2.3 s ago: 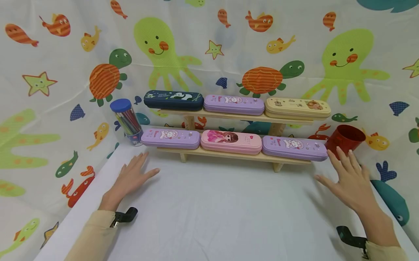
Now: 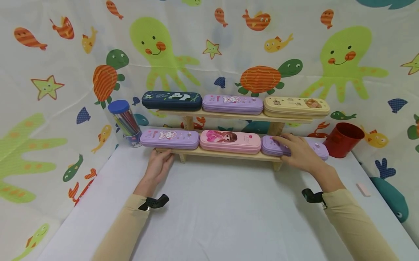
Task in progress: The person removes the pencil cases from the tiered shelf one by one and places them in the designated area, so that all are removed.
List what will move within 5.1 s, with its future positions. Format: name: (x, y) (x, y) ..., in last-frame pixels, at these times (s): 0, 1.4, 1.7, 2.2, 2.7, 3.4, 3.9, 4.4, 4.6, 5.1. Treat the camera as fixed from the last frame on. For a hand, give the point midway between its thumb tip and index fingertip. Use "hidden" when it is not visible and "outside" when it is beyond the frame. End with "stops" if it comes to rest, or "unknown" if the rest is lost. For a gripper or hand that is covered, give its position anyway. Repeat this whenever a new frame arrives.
purple pencil case: (295, 148) (334, 174) (343, 184) (345, 202) (350, 202) (353, 202) (357, 202) stops
right hand: (274, 147) (317, 161) (327, 168) (330, 183) (337, 186) (334, 178) (306, 159) (277, 147) (266, 145) (243, 142)

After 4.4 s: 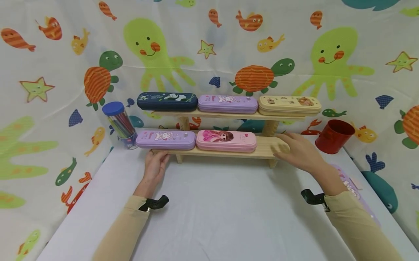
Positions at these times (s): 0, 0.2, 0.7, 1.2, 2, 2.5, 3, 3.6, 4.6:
pink pencil case with girl picture: (226, 141) (226, 141) (226, 141) (227, 140) (230, 144) (245, 150) (258, 154) (274, 160) (301, 184)
right hand: (273, 145) (261, 143) (239, 141) (218, 141) (221, 144) (235, 149) (249, 152) (263, 156) (288, 176)

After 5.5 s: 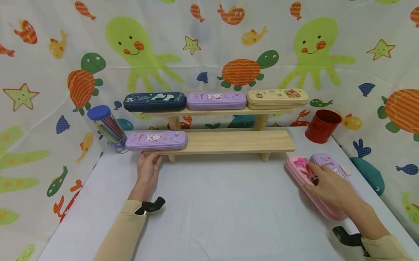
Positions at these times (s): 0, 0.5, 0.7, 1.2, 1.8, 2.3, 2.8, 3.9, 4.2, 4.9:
purple pencil case: (156, 140) (156, 140) (156, 140) (156, 140) (156, 140) (156, 140) (156, 140) (156, 140) (157, 140) (171, 143)
right hand: (302, 177) (304, 178) (305, 178) (292, 169) (256, 157) (231, 151) (202, 147) (161, 143) (161, 144) (172, 146)

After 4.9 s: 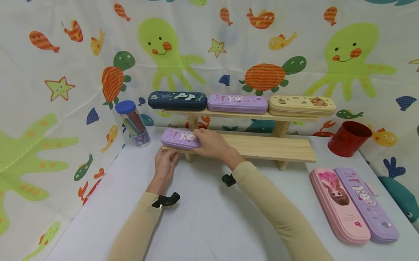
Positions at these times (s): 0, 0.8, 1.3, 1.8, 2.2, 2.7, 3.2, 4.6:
purple pencil case: (189, 141) (212, 149) (222, 153) (242, 154) (258, 159) (275, 168) (292, 179) (310, 201)
right hand: (190, 144) (205, 149) (216, 152) (236, 153) (252, 159) (270, 168) (286, 178) (300, 193)

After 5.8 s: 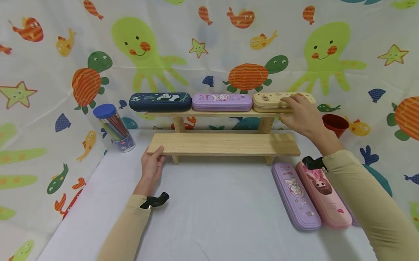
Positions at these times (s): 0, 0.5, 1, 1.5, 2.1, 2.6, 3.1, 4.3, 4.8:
cream pencil case with bear pictures: (284, 102) (285, 102) (285, 103) (286, 111) (287, 125) (280, 146) (271, 168) (269, 196) (273, 196)
right hand: (279, 108) (276, 103) (274, 103) (276, 107) (271, 117) (262, 137) (251, 157) (252, 179) (259, 177)

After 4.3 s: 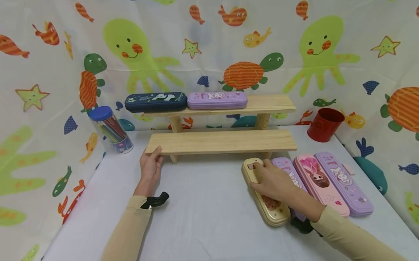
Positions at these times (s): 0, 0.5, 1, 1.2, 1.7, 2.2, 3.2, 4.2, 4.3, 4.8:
purple pencil case: (217, 100) (217, 100) (217, 100) (217, 100) (217, 100) (217, 100) (217, 102) (224, 113) (226, 113) (235, 131)
right hand: (249, 176) (256, 173) (245, 147) (241, 138) (231, 121) (221, 108) (206, 101) (211, 110) (212, 111) (218, 122)

